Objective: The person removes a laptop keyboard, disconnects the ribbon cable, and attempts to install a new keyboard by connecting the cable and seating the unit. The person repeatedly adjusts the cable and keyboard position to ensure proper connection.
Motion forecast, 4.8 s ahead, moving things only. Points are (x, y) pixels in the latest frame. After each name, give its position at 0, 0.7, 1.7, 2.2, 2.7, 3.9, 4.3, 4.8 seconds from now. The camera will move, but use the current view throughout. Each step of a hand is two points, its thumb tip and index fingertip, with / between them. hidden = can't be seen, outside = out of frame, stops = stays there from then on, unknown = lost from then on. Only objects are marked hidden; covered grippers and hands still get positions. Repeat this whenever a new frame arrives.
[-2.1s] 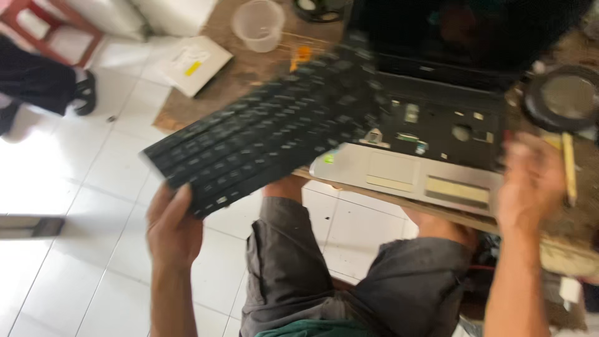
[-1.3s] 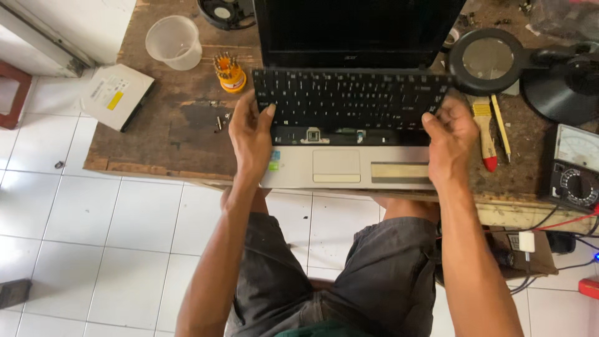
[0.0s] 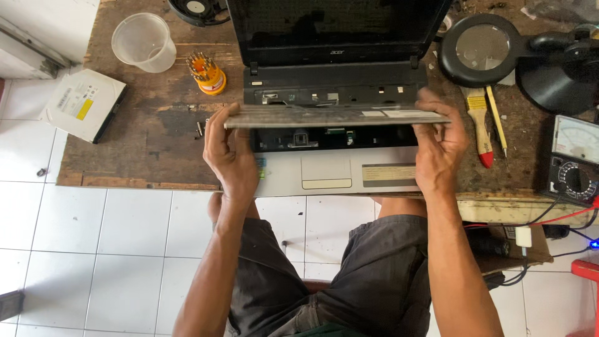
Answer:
black laptop keyboard with silver back: (337, 115) (343, 104) (337, 99) stops
left hand: (242, 120)/(236, 106) (335, 136)/(336, 126) (330, 124)/(316, 111) (326, 120)/(321, 119) (326, 125)/(321, 127) (327, 124)/(323, 126) (321, 112)/(318, 111) (318, 118)/(315, 100)
right hand: (417, 113)/(422, 102) (432, 100)/(443, 90) (407, 114)/(430, 87) (408, 115)/(425, 91) (410, 116)/(423, 95) (409, 114)/(427, 92) (424, 117)/(464, 101) (349, 137)/(346, 127)

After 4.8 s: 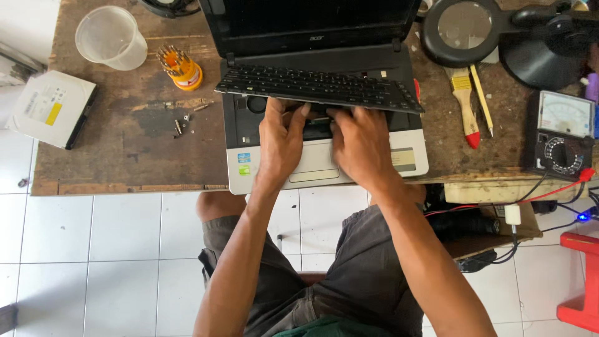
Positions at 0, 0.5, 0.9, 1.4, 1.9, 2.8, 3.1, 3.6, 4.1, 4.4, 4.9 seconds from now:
black laptop keyboard with silver back: (318, 89) (319, 85) (320, 84) (321, 85) (323, 85) (326, 86) stops
left hand: (300, 108)/(296, 90) (302, 107)/(294, 90) (305, 107)/(299, 97) (300, 105)/(303, 104) (303, 106)/(304, 106) (311, 110)/(308, 110) stops
right hand: (334, 127)/(330, 117) (324, 120)/(326, 114) (323, 115)/(327, 113) (328, 111)/(330, 111) (325, 103)/(329, 126) (327, 107)/(329, 122) (328, 108)/(329, 120) (329, 112)/(327, 115) stops

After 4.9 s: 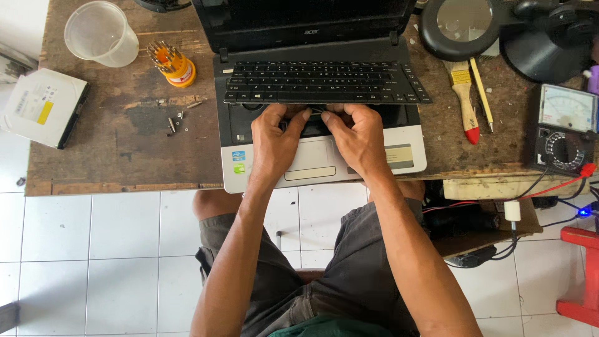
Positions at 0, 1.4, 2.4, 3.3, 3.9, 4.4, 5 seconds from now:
black laptop keyboard with silver back: (326, 82) (326, 80) (321, 72) (333, 161) (320, 169) (326, 158) (326, 157)
left hand: (307, 111)/(306, 110) (304, 128)/(304, 121) (249, 123)/(233, 113) (259, 169)/(256, 149) (226, 174)/(250, 153) (312, 132)/(309, 127) (314, 130)/(309, 127)
right hand: (326, 111)/(323, 113) (327, 116)/(324, 113) (352, 126)/(357, 114) (449, 168)/(417, 139) (323, 139)/(323, 135) (326, 110)/(327, 112) (327, 123)/(326, 116)

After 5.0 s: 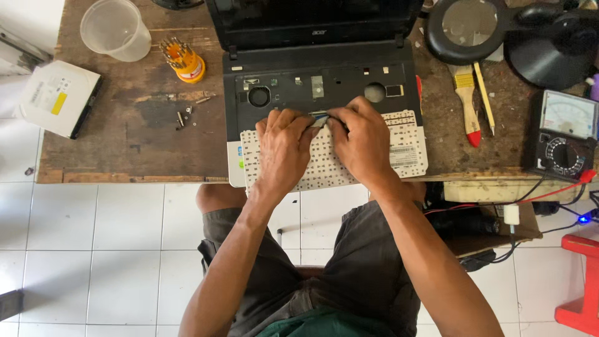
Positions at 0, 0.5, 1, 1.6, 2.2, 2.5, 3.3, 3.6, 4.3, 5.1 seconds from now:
left hand: (318, 129)/(314, 126) (317, 134)/(315, 127) (318, 124)/(314, 115) (316, 118)/(309, 106) (321, 134)/(316, 125) (317, 128)/(314, 120) stops
right hand: (331, 122)/(330, 115) (329, 125)/(327, 118) (330, 123)/(330, 118) (332, 128)/(330, 119) (328, 124)/(330, 122) (331, 117)/(328, 116) (334, 121)/(334, 111) (325, 131)/(324, 126) (325, 112)/(331, 103) (329, 119)/(328, 116)

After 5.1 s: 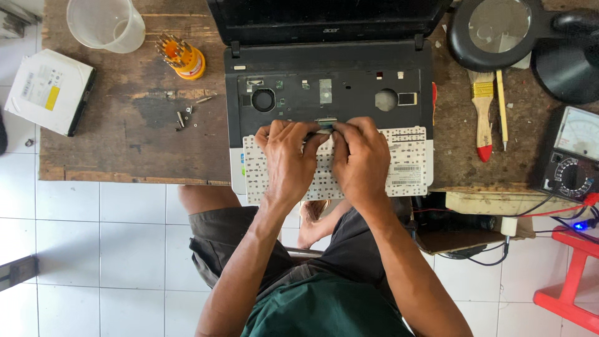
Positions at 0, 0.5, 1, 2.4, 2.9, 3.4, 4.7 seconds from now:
left hand: (328, 136)/(319, 132) (325, 134)/(320, 132) (326, 132)/(323, 131) (324, 135)/(323, 129) (324, 135)/(322, 128) (318, 120)/(319, 109) (323, 121)/(319, 110)
right hand: (335, 130)/(334, 126) (337, 130)/(336, 125) (339, 129)/(338, 126) (338, 129)/(339, 117) (318, 179)/(341, 136) (333, 199)/(336, 157) (334, 125)/(332, 122)

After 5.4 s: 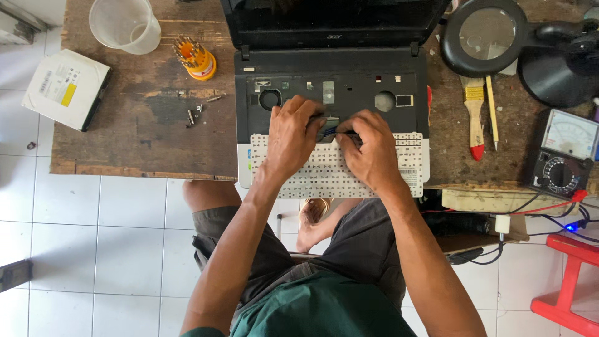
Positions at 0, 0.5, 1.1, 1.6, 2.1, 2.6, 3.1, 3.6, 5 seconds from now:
left hand: (324, 119)/(322, 114) (324, 116)/(324, 118) (323, 119)/(325, 121) (321, 114)/(316, 114) (320, 117)/(315, 116) (327, 140)/(321, 130) (323, 140)/(324, 126) (323, 140)/(324, 124) (320, 133)/(317, 115)
right hand: (337, 135)/(339, 132) (337, 135)/(339, 132) (337, 137)/(338, 134) (338, 132)/(338, 128) (340, 134)/(338, 132) (343, 131)/(340, 129) (342, 132)/(343, 131) (341, 131)/(343, 125) (348, 128)/(342, 119)

